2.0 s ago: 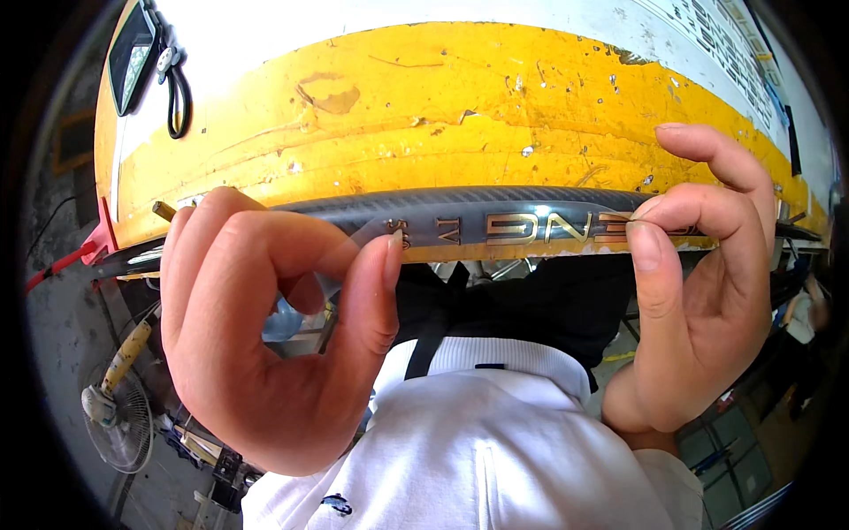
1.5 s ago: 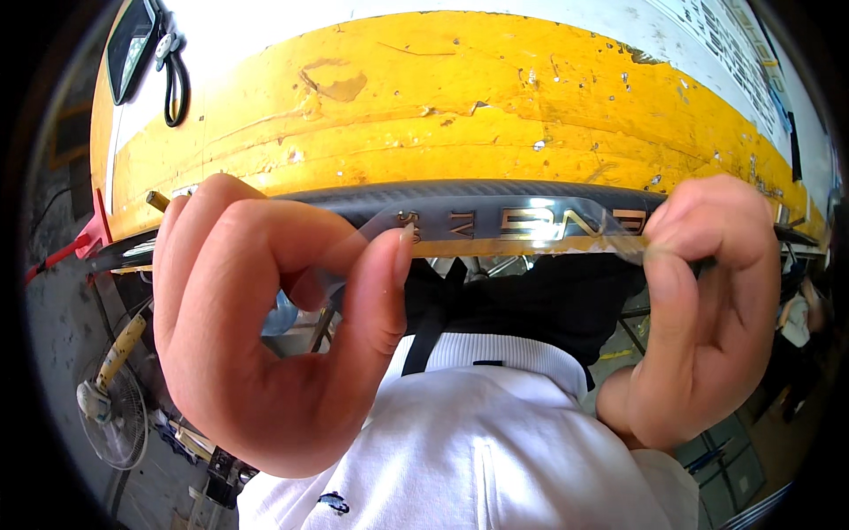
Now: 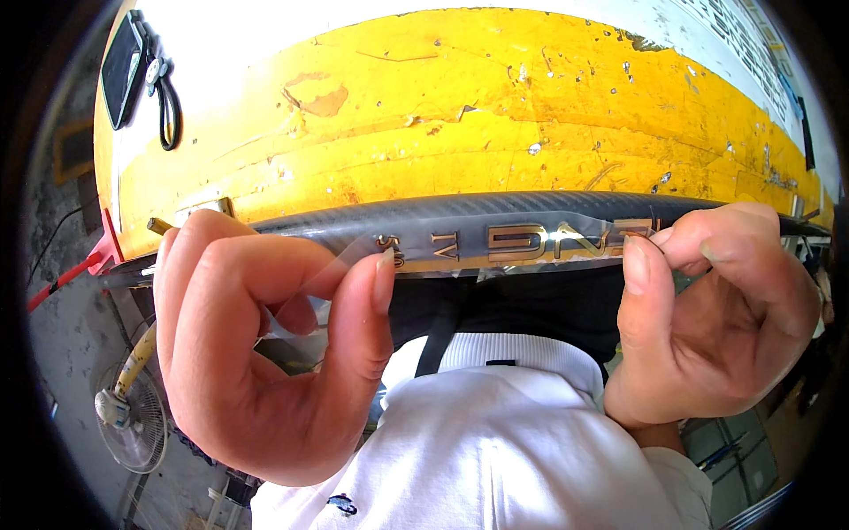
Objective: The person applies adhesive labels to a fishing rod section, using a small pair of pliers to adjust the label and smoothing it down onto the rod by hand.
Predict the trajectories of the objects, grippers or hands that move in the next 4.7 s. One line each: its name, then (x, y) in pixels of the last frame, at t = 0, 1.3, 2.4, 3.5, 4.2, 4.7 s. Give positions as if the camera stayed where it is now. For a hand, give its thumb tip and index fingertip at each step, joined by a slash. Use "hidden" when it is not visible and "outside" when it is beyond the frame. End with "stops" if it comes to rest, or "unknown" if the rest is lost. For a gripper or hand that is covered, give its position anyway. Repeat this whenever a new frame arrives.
left hand: (346, 253)/(316, 292) (363, 261)/(326, 288) (347, 262)/(313, 292) (348, 255)/(317, 288) (354, 260)/(315, 290) (350, 253)/(317, 288)
right hand: (637, 247)/(721, 225) (640, 247)/(725, 223) (616, 241)/(729, 217) (623, 238)/(723, 217) (629, 240)/(714, 200) (670, 294)/(701, 247)

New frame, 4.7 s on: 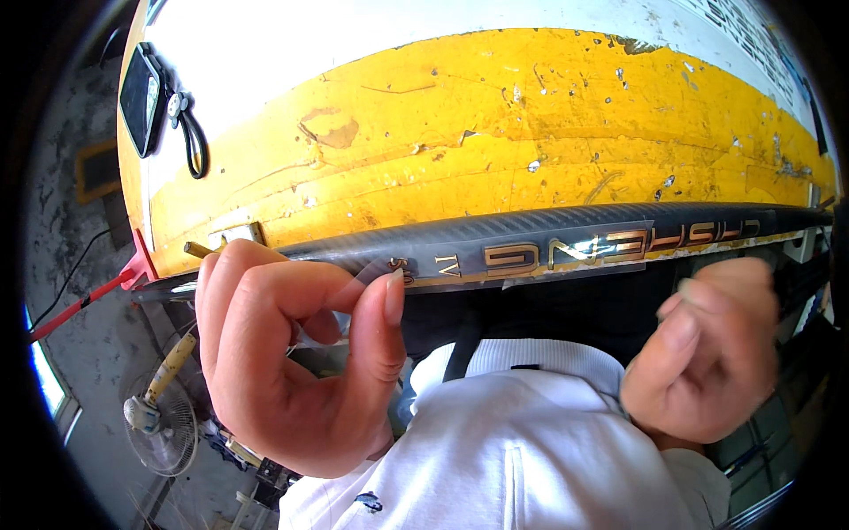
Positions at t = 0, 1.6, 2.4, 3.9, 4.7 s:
black carbon fishing rod section: (550, 228) (550, 228) (550, 228) (550, 228) (744, 398)
clear label with gold lettering: (515, 258) (547, 234) (550, 236) (543, 232) (624, 443)
left hand: (367, 272)/(339, 304) (393, 264)/(354, 302) (375, 272)/(343, 302) (307, 317)/(273, 304) (432, 460)/(415, 427)
right hand: (671, 298)/(694, 252) (583, 270)/(636, 194) (571, 269)/(634, 198) (479, 281)/(422, 208) unknown

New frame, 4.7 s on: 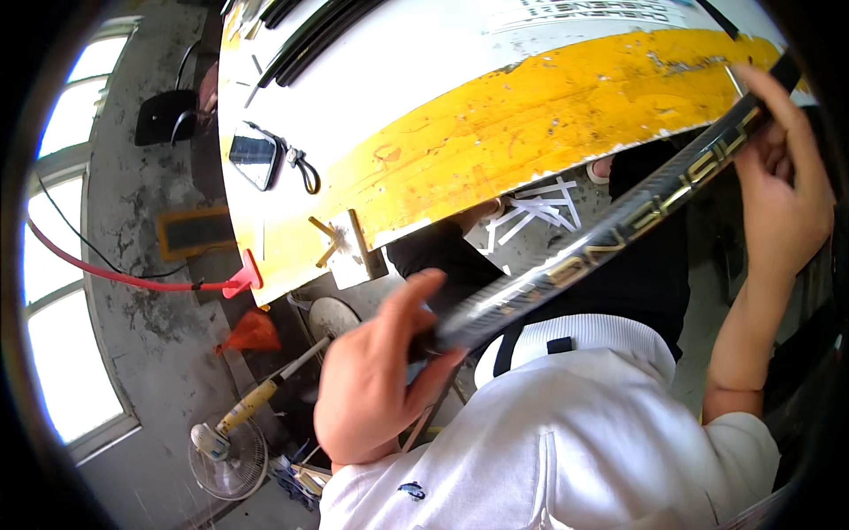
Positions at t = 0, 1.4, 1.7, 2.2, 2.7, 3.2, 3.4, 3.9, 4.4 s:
black carbon fishing rod section: (657, 201) (678, 249) (687, 230) (696, 212) (726, 214) (713, 231) (712, 232) (694, 203) (693, 219)
clear label with gold lettering: (570, 269) (625, 340) (654, 302) (649, 298) (623, 375) (641, 358) (642, 354) (635, 319) (653, 298)
left hand: (458, 352)/(436, 301) (553, 422)/(540, 404) (571, 415)/(563, 386) (576, 399)/(566, 377) (545, 414)/(531, 396) (558, 421)/(545, 407) (562, 421)/(546, 409) (571, 416)/(560, 394) (581, 411)/(569, 393)
right hand: (732, 122)/(734, 61) (688, 240)/(673, 236) (556, 385)/(576, 370) (580, 359)/(612, 348) unknown

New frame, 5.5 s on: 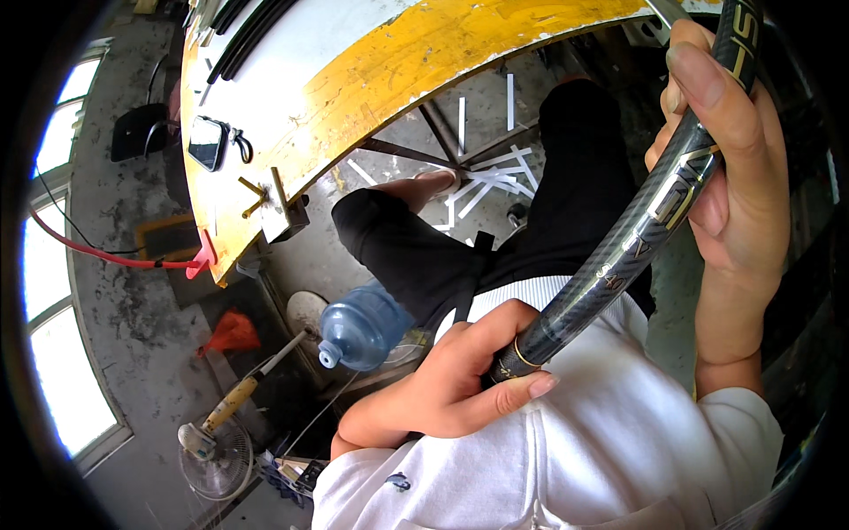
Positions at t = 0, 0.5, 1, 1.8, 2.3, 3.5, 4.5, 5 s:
black carbon fishing rod section: (703, 132) (663, 102) (746, 112) (789, 171) hidden hidden hidden hidden
clear label with gold lettering: (670, 205) (609, 213) hidden hidden hidden hidden hidden hidden
black carbon fishing rod section: hidden hidden hidden hidden hidden outside outside (385, 53)
left hand: (549, 388)/(540, 348) (534, 343)/(519, 316) (541, 328)/(536, 275) (635, 245)/(657, 207) unknown
right hand: (684, 53)/(673, 72) (554, 229)/(600, 218) (684, 166)/(698, 190) (778, 172)/(792, 185) (784, 164)/(795, 165) outside unknown

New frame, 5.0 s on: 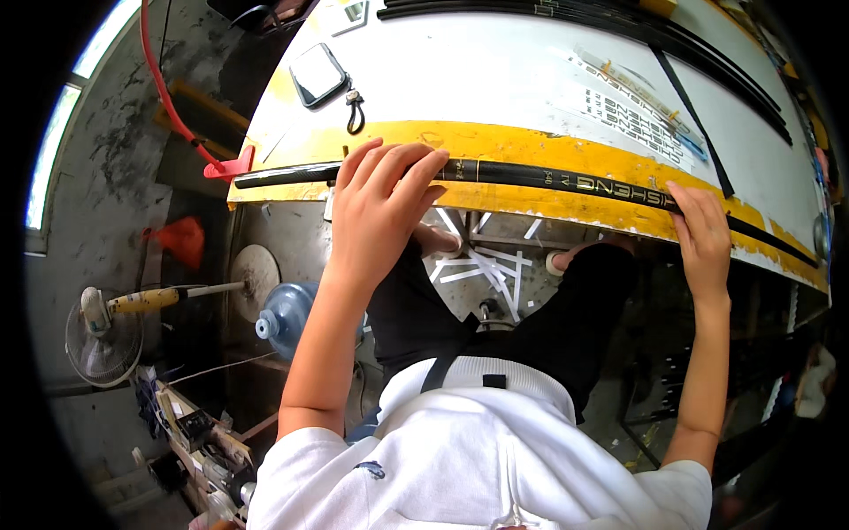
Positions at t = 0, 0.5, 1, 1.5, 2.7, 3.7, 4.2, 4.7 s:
black carbon fishing rod section: (557, 180) (531, 181) (551, 182) stops
clear label with gold lettering: hidden hidden hidden (629, 132) (634, 118) (417, 316) (430, 322) (438, 330)
white label backing strip: hidden hidden hidden (629, 132) (634, 118) (417, 316) (430, 322) (438, 330)
left hand: (437, 185)/(441, 153) (402, 178)/(410, 154) (388, 184)/(395, 156) (399, 253)/(413, 242) (432, 283)/(447, 270) (510, 297)/(546, 228) (500, 302)/(538, 232) (496, 305)/(529, 235)
right hand: (678, 212)/(675, 184) (638, 209)/(640, 190) (692, 163)/(695, 158) (674, 168)/(679, 155) (681, 154)/(688, 157) (564, 298)/(552, 261) (556, 314)/(558, 300) (554, 311)/(552, 293)

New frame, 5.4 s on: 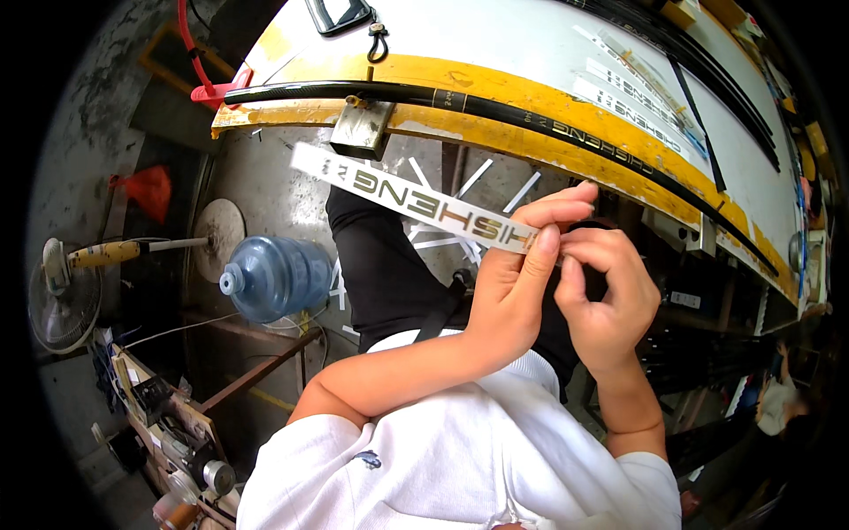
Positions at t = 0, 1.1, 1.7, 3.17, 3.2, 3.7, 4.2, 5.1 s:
clear label with gold lettering: (431, 208) (516, 242) (567, 354) (612, 177) (613, 177) (610, 254) (634, 291) (629, 207)
white label backing strip: (431, 208) (411, 233) (309, 270) hidden hidden hidden hidden hidden
left hand: (550, 232)/(583, 202) (379, 200)/(396, 186) (450, 369)/(479, 240) (588, 160)/(553, 152) (587, 160)/(554, 152) (535, 211)/(515, 203) (657, 336)/(654, 267) (634, 192)/(599, 183)
right hand: (566, 258)/(577, 244) (694, 248)/(673, 267) (672, 323)/(662, 311) (689, 198)/(701, 195) (689, 198)/(701, 195) (695, 257)/(717, 240) (663, 310)/(678, 289) (695, 222)/(708, 217)

